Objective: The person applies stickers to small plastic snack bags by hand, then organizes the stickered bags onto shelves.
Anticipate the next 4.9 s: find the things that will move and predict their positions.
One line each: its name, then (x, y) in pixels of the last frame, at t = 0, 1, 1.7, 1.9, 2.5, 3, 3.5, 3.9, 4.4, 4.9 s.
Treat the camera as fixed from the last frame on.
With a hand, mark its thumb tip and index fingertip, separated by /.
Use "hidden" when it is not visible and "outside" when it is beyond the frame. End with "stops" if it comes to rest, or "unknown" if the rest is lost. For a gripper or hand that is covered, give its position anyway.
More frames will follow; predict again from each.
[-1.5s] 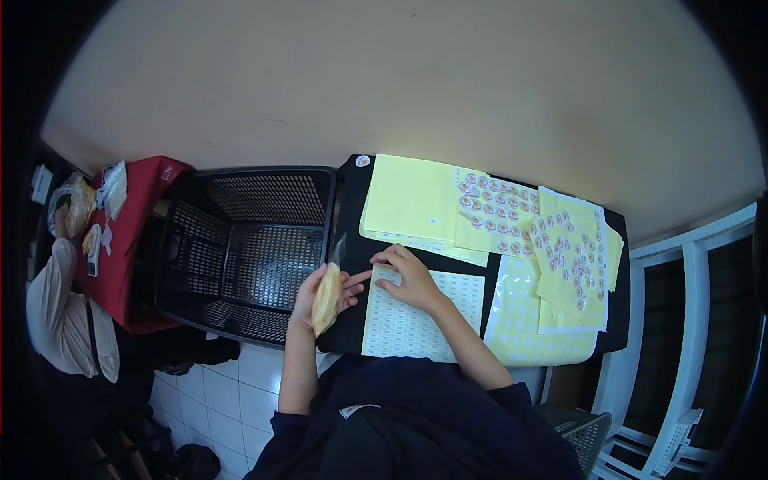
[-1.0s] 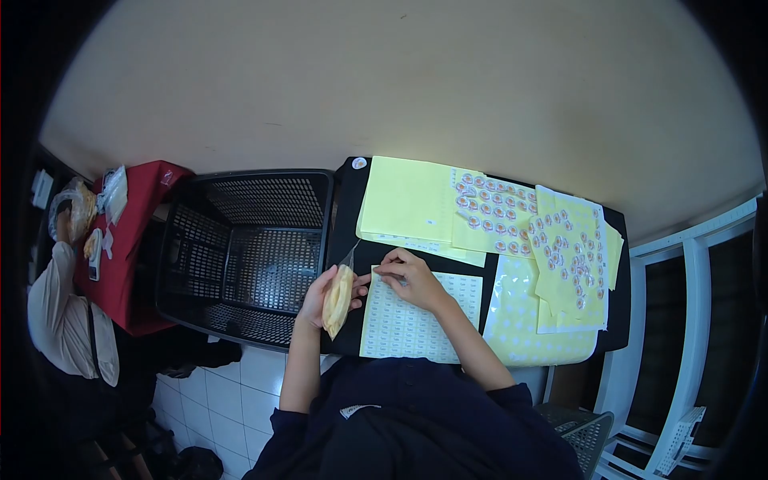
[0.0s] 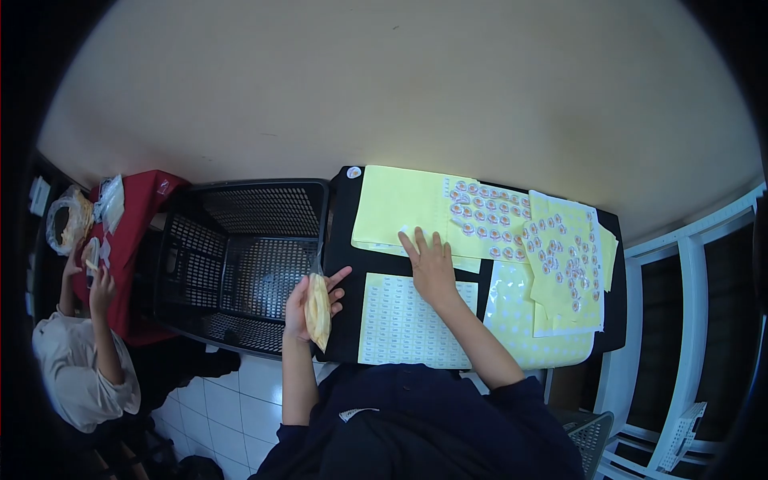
clear plastic bag of yellow snack sticks: (318, 307) (391, 304) (396, 310) (397, 311) (394, 310) (394, 312) (404, 319) (398, 310) (365, 298) (365, 296)
small white rectangular label: (402, 233) hidden (393, 283) (387, 284) (389, 285) (388, 289) hidden hidden hidden hidden
left hand: (303, 275)/(330, 282) (395, 294)/(388, 278) (397, 293)/(400, 279) (395, 291)/(402, 277) (399, 297)/(402, 278) (390, 296)/(401, 284) (391, 293)/(409, 292) (387, 282)/(399, 285) (342, 267)/(356, 268) (344, 268)/(356, 271)
right hand: (419, 259)/(404, 232) (423, 270)/(419, 252) (401, 285)/(405, 247) (399, 287)/(403, 249) (397, 287)/(407, 247) (396, 292)/(405, 256) (405, 296)/(419, 260) (428, 291)/(439, 263) (463, 227)/(466, 219) (470, 219)/(469, 216)

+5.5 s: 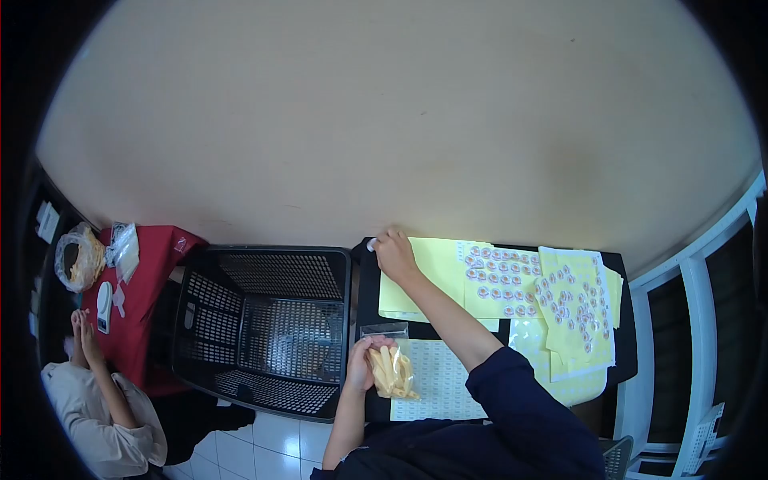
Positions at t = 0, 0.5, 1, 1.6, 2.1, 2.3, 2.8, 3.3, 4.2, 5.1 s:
clear plastic bag of yellow snack sticks: (390, 364) (390, 363) (389, 361) (400, 366) (458, 322) (457, 323) (456, 326) (459, 329) (460, 314) (453, 316)
round logo sticker: hidden hidden hidden hidden hidden hidden hidden (499, 260) (489, 296) (478, 329)
left hand: (366, 338)/(381, 338) (366, 336)/(381, 336) (361, 332)/(379, 335) (378, 330)/(393, 334) (481, 291)/(469, 267) (478, 293)/(465, 263) (478, 296)/(465, 265) (477, 291)/(469, 266) (460, 324)/(445, 290) (458, 337)/(441, 297)
right hand: (379, 249)/(375, 247) (398, 267)/(394, 256) (491, 272)/(491, 264) (484, 263)/(485, 262) (483, 264)/(484, 262) (483, 265)/(483, 263) (489, 261)/(488, 261) (490, 257)/(489, 260) (502, 306)/(484, 297) (474, 339)/(481, 316)

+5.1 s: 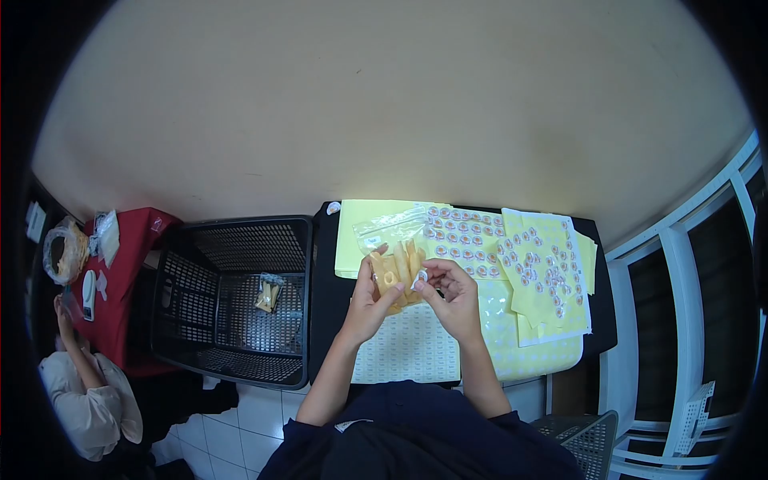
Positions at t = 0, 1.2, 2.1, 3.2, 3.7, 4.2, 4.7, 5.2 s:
clear plastic bag of yellow snack sticks: (395, 264) (395, 259) (382, 263) (395, 271) (394, 275) (397, 284) (473, 327) (606, 413)
small white rectangular label: hidden (378, 270) (356, 273) hidden hidden hidden hidden hidden
round logo sticker: (421, 277) (414, 276) (399, 277) (402, 276) (399, 282) (397, 288) (472, 336) hidden
left hand: (402, 287)/(385, 247) (404, 291)/(386, 259) (396, 282)/(381, 262) (403, 278)/(391, 264) (398, 279)/(390, 265) (384, 275)/(389, 267) (471, 350)/(469, 305) (535, 381)/(538, 380)
right hand: (417, 287)/(423, 263) (417, 275)/(424, 267) (401, 281)/(413, 272) (407, 266)/(431, 243) (402, 276)/(431, 250) (404, 310)/(440, 265) (485, 335)/(507, 307) (610, 426)/(617, 426)

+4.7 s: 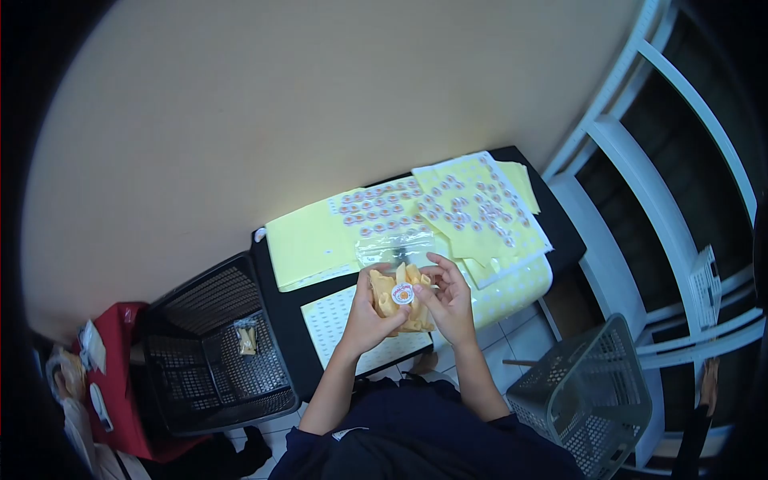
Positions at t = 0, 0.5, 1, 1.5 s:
clear plastic bag of yellow snack sticks: (401, 286) (600, 318) (550, 399) hidden
left hand: (409, 308)/(389, 267) (495, 315)/(499, 313) (508, 304)/(507, 307) (378, 320)/(384, 314)
right hand: (413, 288)/(428, 254) (611, 329)/(619, 327) (553, 397)/(557, 402) (597, 305)/(600, 300)

